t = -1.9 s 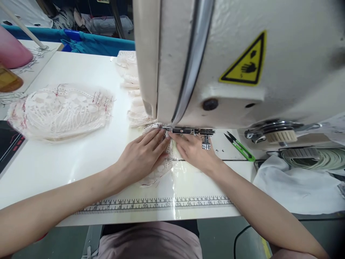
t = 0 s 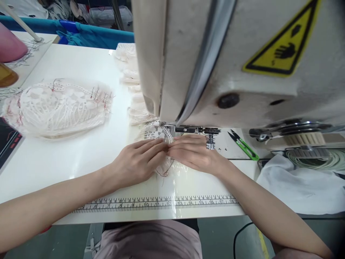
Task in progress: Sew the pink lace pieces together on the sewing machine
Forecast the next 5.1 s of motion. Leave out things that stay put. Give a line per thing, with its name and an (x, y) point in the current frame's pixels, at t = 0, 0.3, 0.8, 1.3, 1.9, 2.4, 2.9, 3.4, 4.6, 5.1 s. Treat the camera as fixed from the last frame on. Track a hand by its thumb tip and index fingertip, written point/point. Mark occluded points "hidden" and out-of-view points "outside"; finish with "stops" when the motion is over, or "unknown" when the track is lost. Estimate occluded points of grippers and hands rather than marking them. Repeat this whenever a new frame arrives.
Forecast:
pink lace piece: (161, 144) (161, 141) (161, 141) (158, 138) (159, 137) (161, 139) (163, 138) (160, 135) (158, 133) (161, 134)
left hand: (159, 157)/(167, 155) (154, 155)/(166, 153) (162, 154)/(170, 148) (151, 151)/(159, 149) (151, 145)/(159, 141) (154, 148)/(166, 136) (160, 148)/(167, 136) (161, 148)/(169, 142) (157, 145)/(163, 134) (159, 145)/(164, 133)
right hand: (175, 153)/(168, 156) (175, 154)/(169, 153) (175, 150)/(171, 149) (168, 152)/(161, 152) (172, 147)/(164, 147) (175, 144)/(166, 144) (176, 140)/(170, 138) (176, 138)/(170, 137) (174, 143)/(168, 145) (176, 141)/(168, 139)

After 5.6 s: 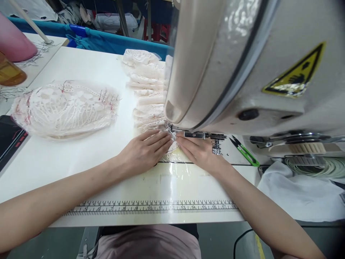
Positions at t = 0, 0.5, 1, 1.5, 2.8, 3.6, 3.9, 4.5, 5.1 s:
pink lace piece: (165, 135) (163, 134) (162, 130) (161, 128) (160, 126) (157, 123) (154, 122) (155, 130) (155, 130)
pink lace piece: (66, 108) (66, 108) (66, 108) (66, 108) (66, 108) (66, 108) (66, 108) (74, 109) (165, 184)
left hand: (165, 149)/(173, 141) (160, 146)/(166, 138) (161, 146)/(170, 140) (164, 146)/(172, 139) (167, 148)/(172, 138) (166, 145)/(168, 134) (165, 144)/(167, 133) (70, 102)/(72, 108) (173, 185)/(176, 169)
right hand: (181, 143)/(175, 140) (178, 146)/(170, 144) (179, 149)/(168, 147) (181, 147)/(170, 146) (184, 143)/(174, 138) (185, 144)/(173, 139) (188, 142)/(178, 142) (187, 142)/(181, 142) (191, 144)/(177, 142)

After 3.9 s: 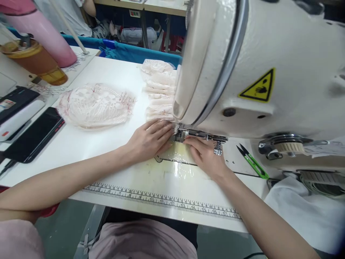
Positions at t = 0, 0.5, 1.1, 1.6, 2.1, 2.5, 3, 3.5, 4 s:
pink lace piece: (164, 122) (164, 130) (164, 130) (164, 130) hidden hidden hidden hidden hidden
pink lace piece: (97, 105) (102, 105) (169, 178) (163, 163) (167, 153) (166, 152) (167, 150) (167, 146) (172, 144)
left hand: (172, 143)/(175, 133) (101, 99)/(101, 104) (175, 179)/(180, 166) (173, 158)/(181, 147) (174, 148)/(182, 138) (174, 147)/(182, 138) (174, 147)/(181, 137) (151, 175)/(161, 163) (164, 144)/(170, 147)
right hand: (193, 144)/(184, 143) (192, 144)/(187, 143) (196, 146)/(183, 142) (191, 151)/(179, 153) (187, 145)/(177, 140) (187, 146)/(178, 141) unknown

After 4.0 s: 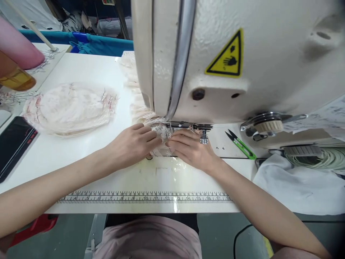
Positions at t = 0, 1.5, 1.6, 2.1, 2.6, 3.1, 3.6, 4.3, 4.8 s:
left hand: (150, 141)/(158, 143) (154, 145)/(168, 134) (155, 145)/(169, 134) (154, 144)/(168, 137) (150, 140)/(163, 135) (153, 145)/(162, 133) (157, 145)/(161, 132) (161, 143)/(163, 131) (157, 141)/(161, 138)
right hand: (173, 145)/(166, 146) (172, 143)/(168, 145) (173, 143)/(170, 144) (174, 143)/(167, 143) (169, 141)/(162, 142) (172, 141)/(165, 142) (175, 139)/(169, 140) (178, 139)/(167, 133) (178, 138)/(166, 136)

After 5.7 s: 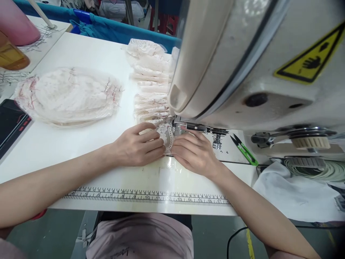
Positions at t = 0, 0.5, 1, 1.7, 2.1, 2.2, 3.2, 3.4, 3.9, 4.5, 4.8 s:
pink lace piece: (163, 135) (163, 135) (165, 138) (163, 136) (164, 136) (164, 136) (161, 130) (161, 127) (160, 126) (159, 123) (159, 121)
left hand: (163, 149)/(160, 149) (160, 151)/(159, 156) (163, 150)/(174, 134) (163, 149)/(173, 133) (163, 148)/(173, 132) (162, 149)/(173, 132) (163, 146)/(169, 142) (163, 143)/(167, 139) (163, 140)/(166, 134) (163, 142)/(172, 132) (164, 140)/(172, 131)
right hand: (176, 148)/(172, 152) (171, 151)/(170, 156) (171, 151)/(168, 154) (172, 150)/(169, 153) (175, 150)/(170, 150) (175, 149)/(170, 149) (180, 144)/(173, 146) (177, 145)/(170, 144) (175, 146)/(171, 140) (178, 142)/(174, 133) (178, 139)/(175, 131)

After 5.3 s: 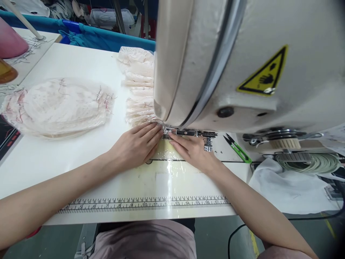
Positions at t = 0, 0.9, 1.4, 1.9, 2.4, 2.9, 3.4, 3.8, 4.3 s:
pink lace piece: (58, 106) (58, 106) (58, 106) (58, 106) (71, 107) (25, 86) (74, 140) (151, 165) (157, 160)
left hand: (158, 143)/(164, 133) (158, 143)/(163, 130) (158, 143)/(163, 128) (126, 115)/(122, 113) (70, 102)/(77, 106) outside/(7, 62) (56, 104)/(63, 116) (160, 145)/(159, 140) (166, 149)/(168, 135)
right hand: (172, 143)/(169, 135) (170, 145)/(165, 135) (173, 141)/(170, 138) (175, 139)/(178, 141) (176, 140)/(175, 139) (177, 139)/(174, 139) (178, 139)/(173, 138) (184, 135)/(175, 132) (180, 139)/(170, 136)

